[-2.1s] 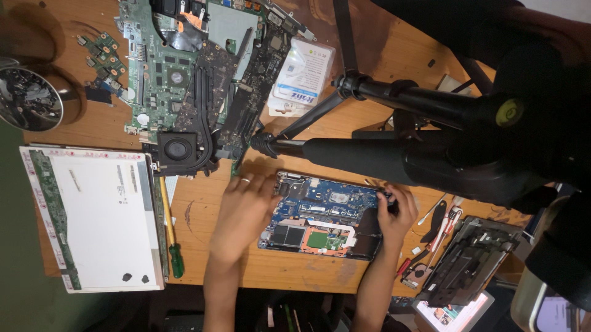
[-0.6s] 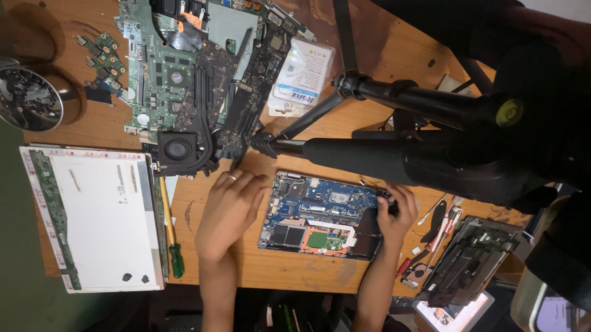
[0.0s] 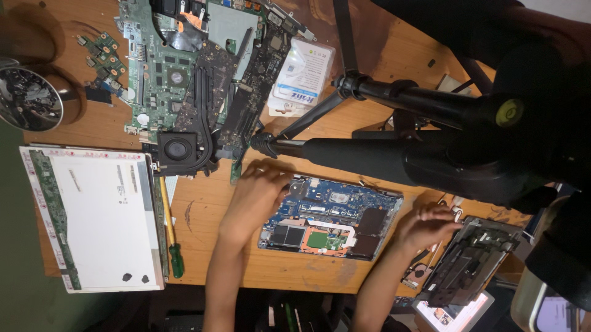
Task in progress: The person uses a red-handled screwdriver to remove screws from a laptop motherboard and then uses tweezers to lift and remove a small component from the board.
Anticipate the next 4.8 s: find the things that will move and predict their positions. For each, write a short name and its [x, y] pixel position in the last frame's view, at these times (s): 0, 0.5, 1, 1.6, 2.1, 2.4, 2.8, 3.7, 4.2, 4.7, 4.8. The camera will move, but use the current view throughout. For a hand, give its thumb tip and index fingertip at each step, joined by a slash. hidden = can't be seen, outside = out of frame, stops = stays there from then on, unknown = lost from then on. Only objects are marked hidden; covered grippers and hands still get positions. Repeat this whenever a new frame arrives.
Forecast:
left hand: [284, 192]/[291, 175] [284, 191]/[296, 168] [294, 184]/[297, 163] [300, 183]/[296, 164] [296, 183]/[295, 164] [295, 185]/[294, 172] [298, 190]/[293, 175] [322, 209]/[308, 202] [326, 208]/[310, 206] [333, 221]/[337, 215] [346, 224]/[355, 217]
right hand: [461, 232]/[435, 220] [448, 216]/[421, 208] [442, 213]/[420, 204] [438, 212]/[416, 203] [436, 211]/[415, 203] [425, 207]/[410, 203] [407, 206]/[398, 196] [395, 200]/[387, 196] [395, 199]/[385, 196] [402, 203]/[388, 198] [405, 198]/[393, 191]

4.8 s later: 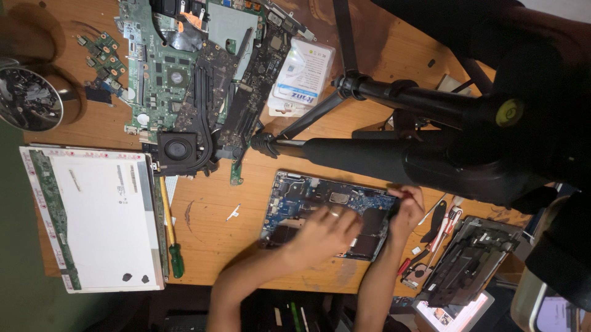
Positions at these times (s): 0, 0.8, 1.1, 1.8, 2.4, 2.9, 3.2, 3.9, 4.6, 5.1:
left hand: [345, 224]/[355, 217] [360, 206]/[362, 198] [356, 204]/[362, 193] [357, 198]/[362, 190] [360, 198]/[362, 190] [361, 199]/[363, 194] [360, 200]/[363, 192] [357, 200]/[365, 180] [360, 200]/[367, 187] [360, 199]/[365, 190]
right hand: [405, 198]/[393, 191] [382, 194]/[385, 186] [377, 196]/[384, 187] [376, 194]/[383, 186] [375, 194]/[383, 187] stops

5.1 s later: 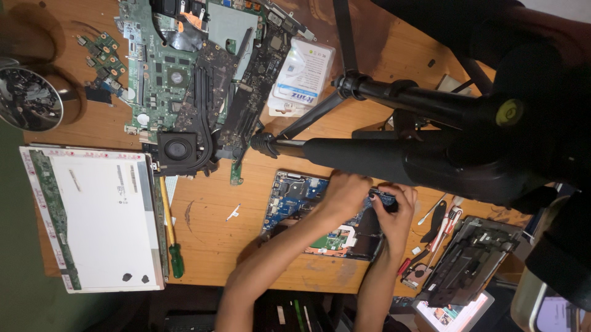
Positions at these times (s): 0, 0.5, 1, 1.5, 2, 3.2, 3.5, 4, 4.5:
left hand: [360, 199]/[365, 190] [342, 194]/[349, 185] [351, 196]/[354, 188] [350, 196]/[353, 187] [350, 198]/[351, 191] [347, 193]/[354, 185] [347, 188]/[351, 182] [347, 190]/[351, 184] [347, 196]/[351, 187]
right hand: [372, 198]/[380, 187] [373, 198]/[380, 189] [370, 197]/[379, 188] [371, 197]/[380, 187] [373, 200]/[373, 197] [372, 192]/[369, 191] [370, 194]/[369, 191] [364, 198]/[361, 193] [362, 196]/[362, 192]

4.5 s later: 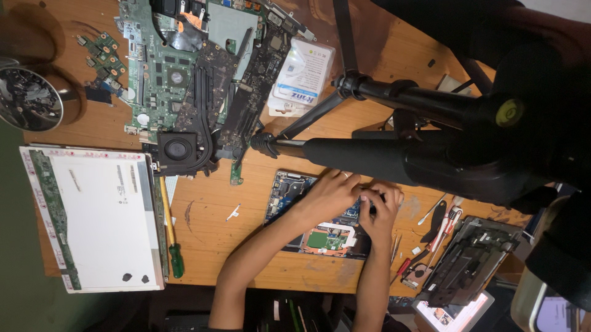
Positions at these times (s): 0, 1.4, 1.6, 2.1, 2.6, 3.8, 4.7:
right hand: [363, 197]/[362, 193] [365, 195]/[363, 191] [365, 194]/[364, 190] [365, 195]/[364, 191] [365, 197]/[363, 193] [392, 276]/[396, 270] [397, 277]/[399, 274]

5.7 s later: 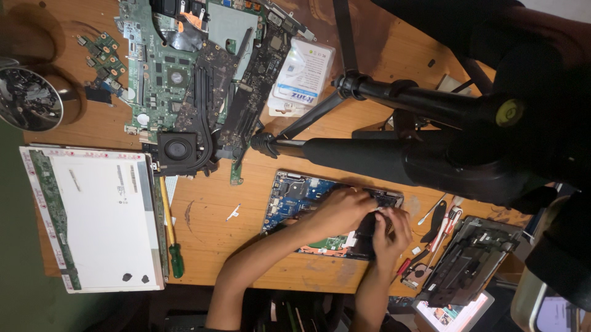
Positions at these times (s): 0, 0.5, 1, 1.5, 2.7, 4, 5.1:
small silver metal bracket: [380, 209] [373, 205] [371, 197] stops
left hand: [362, 210]/[369, 206] [356, 204]/[371, 196] [355, 200]/[358, 192] [352, 199]/[357, 191] [355, 200]/[359, 193] [352, 200]/[356, 194] [366, 225]/[375, 217]
right hand: [379, 213]/[387, 208] [383, 207]/[385, 203] [375, 200]/[379, 194] [373, 200]/[375, 195] [380, 207]/[378, 198] [382, 207]/[381, 197] [419, 283]/[421, 278]

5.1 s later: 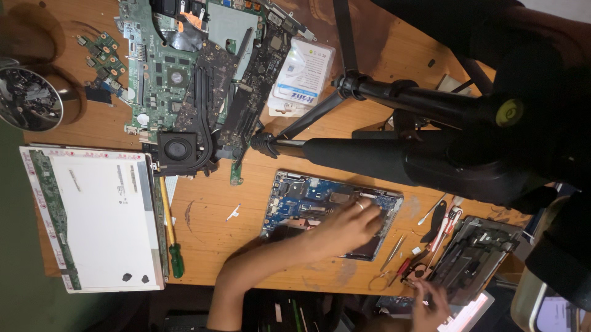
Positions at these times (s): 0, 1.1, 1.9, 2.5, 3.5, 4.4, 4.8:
red-handled screwdriver: [402, 269] [422, 299] [429, 307] [422, 318] [421, 323] [423, 312] [423, 308]
left hand: [365, 225]/[374, 218] [390, 273]/[391, 264] [401, 289]/[408, 281] [405, 292]/[409, 289] [406, 299]/[410, 295] [404, 292]/[409, 290] [404, 292]/[410, 290]
right hand: [419, 283]/[421, 279] [413, 288]/[415, 282] [417, 296]/[417, 285] [432, 304]/[431, 290] [446, 312]/[441, 293] [432, 311]/[429, 288] [429, 311]/[424, 286]

